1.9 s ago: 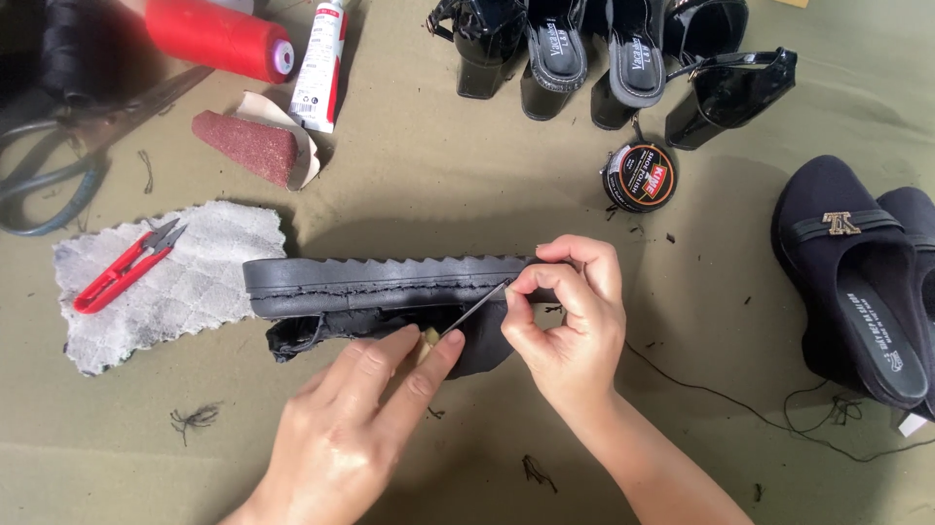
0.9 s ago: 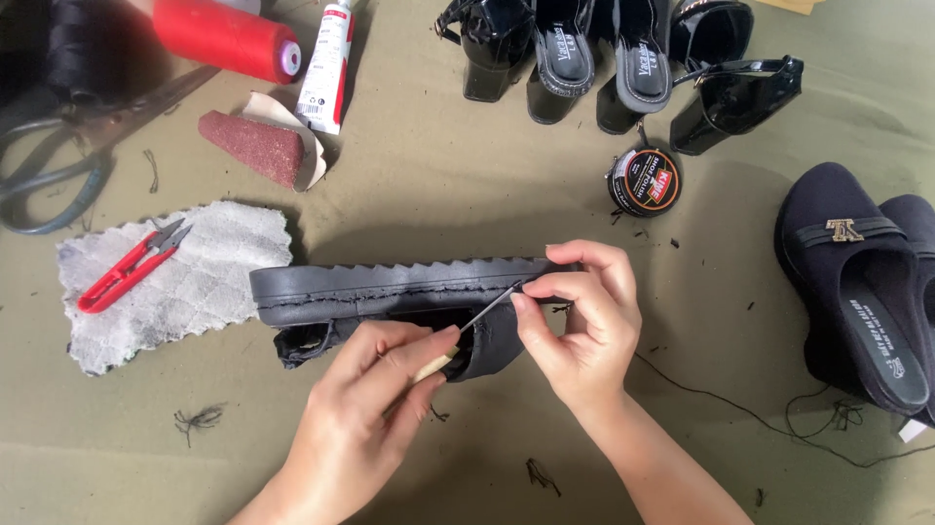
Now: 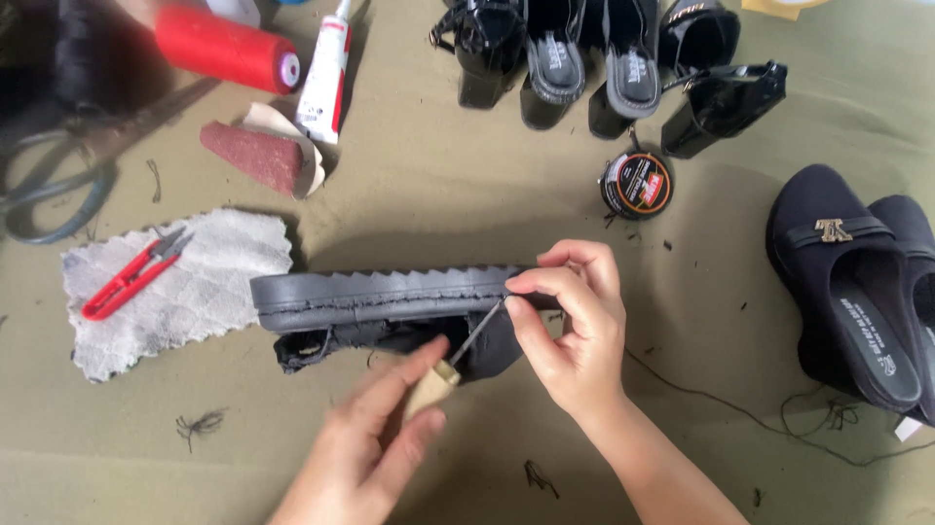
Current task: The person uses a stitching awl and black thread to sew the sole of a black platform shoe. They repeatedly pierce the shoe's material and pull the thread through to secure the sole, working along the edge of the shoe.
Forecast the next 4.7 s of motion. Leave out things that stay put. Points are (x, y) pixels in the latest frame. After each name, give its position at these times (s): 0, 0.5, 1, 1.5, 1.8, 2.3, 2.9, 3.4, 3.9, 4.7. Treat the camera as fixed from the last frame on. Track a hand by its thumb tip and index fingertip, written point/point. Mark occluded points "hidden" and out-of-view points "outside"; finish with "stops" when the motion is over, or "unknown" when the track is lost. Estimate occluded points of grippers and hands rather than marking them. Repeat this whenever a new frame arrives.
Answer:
wooden-handled stitching awl: (434, 388) (439, 382) (529, 419) (605, 399) (615, 373) (558, 167) (538, 170) (502, 169) (455, 176) (392, 284)
left hand: (436, 418)/(445, 345) (426, 412)/(443, 355) outside/(574, 439) (618, 422)/(666, 407) (647, 398)/(687, 379) (607, 162)/(616, 114) (575, 137)/(595, 103) (535, 131)/(531, 114) (466, 133)/(455, 121) (382, 281)/(395, 266)
right hand: (515, 296)/(515, 289) (525, 299)/(498, 309) (523, 298)/(508, 298) (523, 290)/(507, 300) (528, 291)/(508, 297) (529, 286)/(522, 265) (516, 284)/(521, 269) (516, 288)/(524, 272) (521, 280)/(528, 263) (536, 259)/(525, 255)

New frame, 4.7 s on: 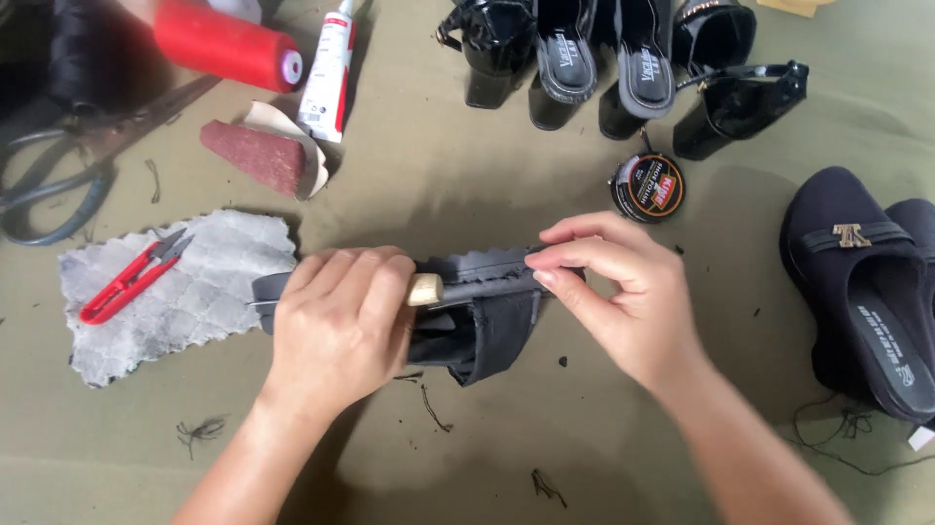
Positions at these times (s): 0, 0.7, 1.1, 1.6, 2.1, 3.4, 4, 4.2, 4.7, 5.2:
wooden-handled stitching awl: (397, 292) (418, 407) (427, 459) (452, 432) (451, 425) (454, 432) (474, 432) (478, 440) (478, 433) (482, 428)
long black thread: (801, 437) (801, 437) (801, 437) (801, 437) (801, 437) (801, 437) (751, 409) (751, 406) (666, 283) (730, 329)
left hand: (387, 288)/(400, 273) (303, 450)/(340, 416) (438, 512)/(427, 462) (467, 472)/(470, 453) (460, 478)/(462, 454) (454, 423)/(463, 410) (462, 418)/(466, 417) (464, 419)/(467, 428) (464, 407)/(465, 422) (466, 408)/(469, 415)
right hand: (546, 266)/(535, 261) (507, 335)/(533, 278) (506, 351)/(536, 287) (509, 353)/(538, 289) (511, 348)/(541, 282) (536, 371)/(541, 328) (564, 258)/(529, 310) (579, 228)/(552, 300) (795, 224)/(751, 254) (603, 327)/(557, 354)

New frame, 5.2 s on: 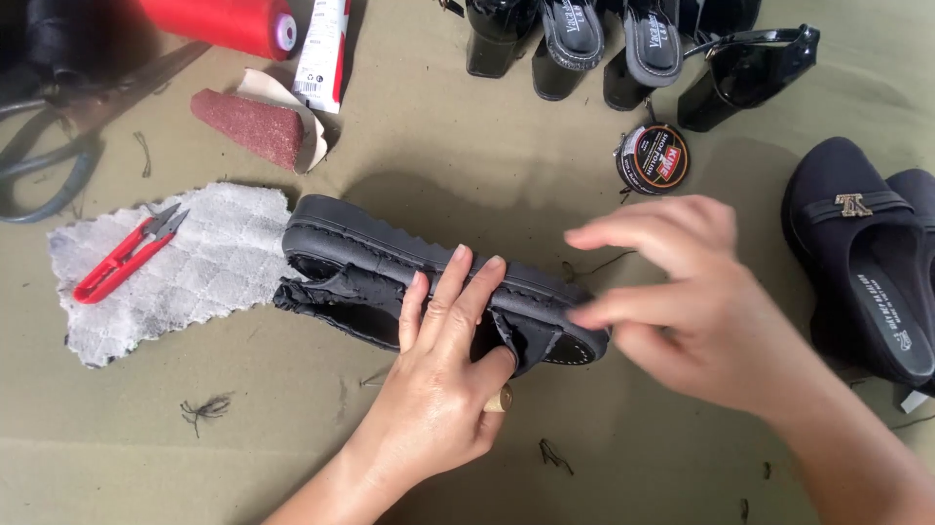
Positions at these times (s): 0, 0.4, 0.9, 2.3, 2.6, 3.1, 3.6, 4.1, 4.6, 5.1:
black platform sandal: (441, 289) (443, 289) (439, 306) (441, 305) (439, 312) (437, 320) (444, 297) (450, 293) (455, 296) (455, 287)
wooden-handled stitching awl: (497, 400) (499, 399) (304, 483) hidden (383, 481) hidden hidden hidden hidden hidden
left hand: (480, 380)/(483, 387) (480, 380)/(486, 386) (416, 433)/(422, 393) (465, 363)/(470, 355) (478, 371)/(464, 395) (479, 380)/(475, 373) (479, 365)/(455, 353) (487, 351)/(471, 347) (466, 367)/(480, 371) (470, 353)/(480, 359)
right hand: (621, 295)/(575, 322) (573, 296)/(572, 316) (529, 365)/(540, 299) (550, 351)/(574, 290) (551, 355)/(577, 310) (545, 368)/(572, 330) (561, 333)/(584, 294) (561, 328)/(590, 271) stops

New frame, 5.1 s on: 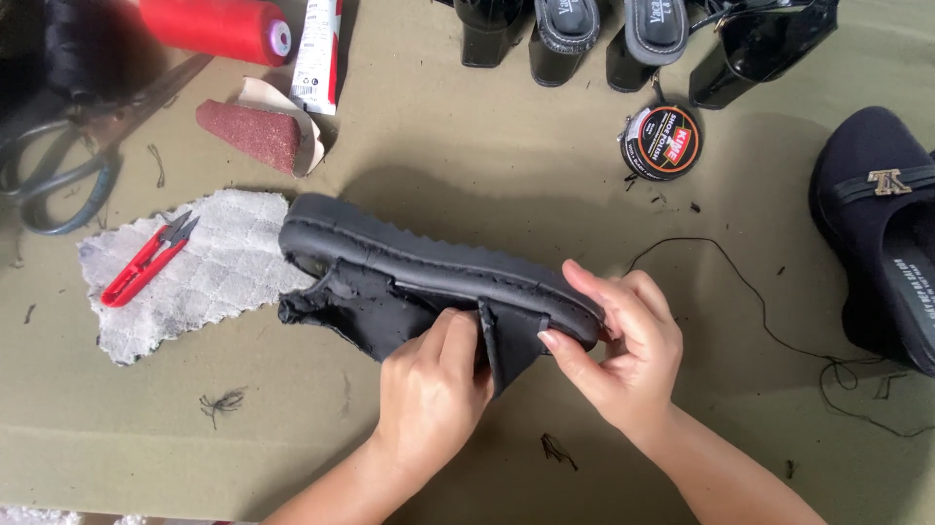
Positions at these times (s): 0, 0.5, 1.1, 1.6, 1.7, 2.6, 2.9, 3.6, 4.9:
black platform sandal: (438, 286) (436, 278) (432, 285) (432, 301) (433, 304) (414, 319) (410, 316) (402, 318) (414, 319)
wooden-handled stitching awl: hidden hidden hidden hidden hidden (361, 457) (356, 452) (368, 457) (390, 453)
left hand: (457, 351)/(464, 358) (448, 364)/(474, 363) (464, 361)/(462, 370) (441, 380)/(463, 389) (440, 380)/(459, 396) (427, 434)/(427, 429) (430, 417)/(425, 413) (442, 429)/(434, 424) (444, 419)/(440, 413)
right hand: (548, 330)/(575, 271) (550, 321)/(576, 259) (549, 323)/(575, 264) (543, 346)/(564, 296) (548, 346)/(567, 296) (533, 368)/(543, 336) (546, 360)/(548, 325) (545, 385)/(544, 347) (600, 393)/(632, 415)

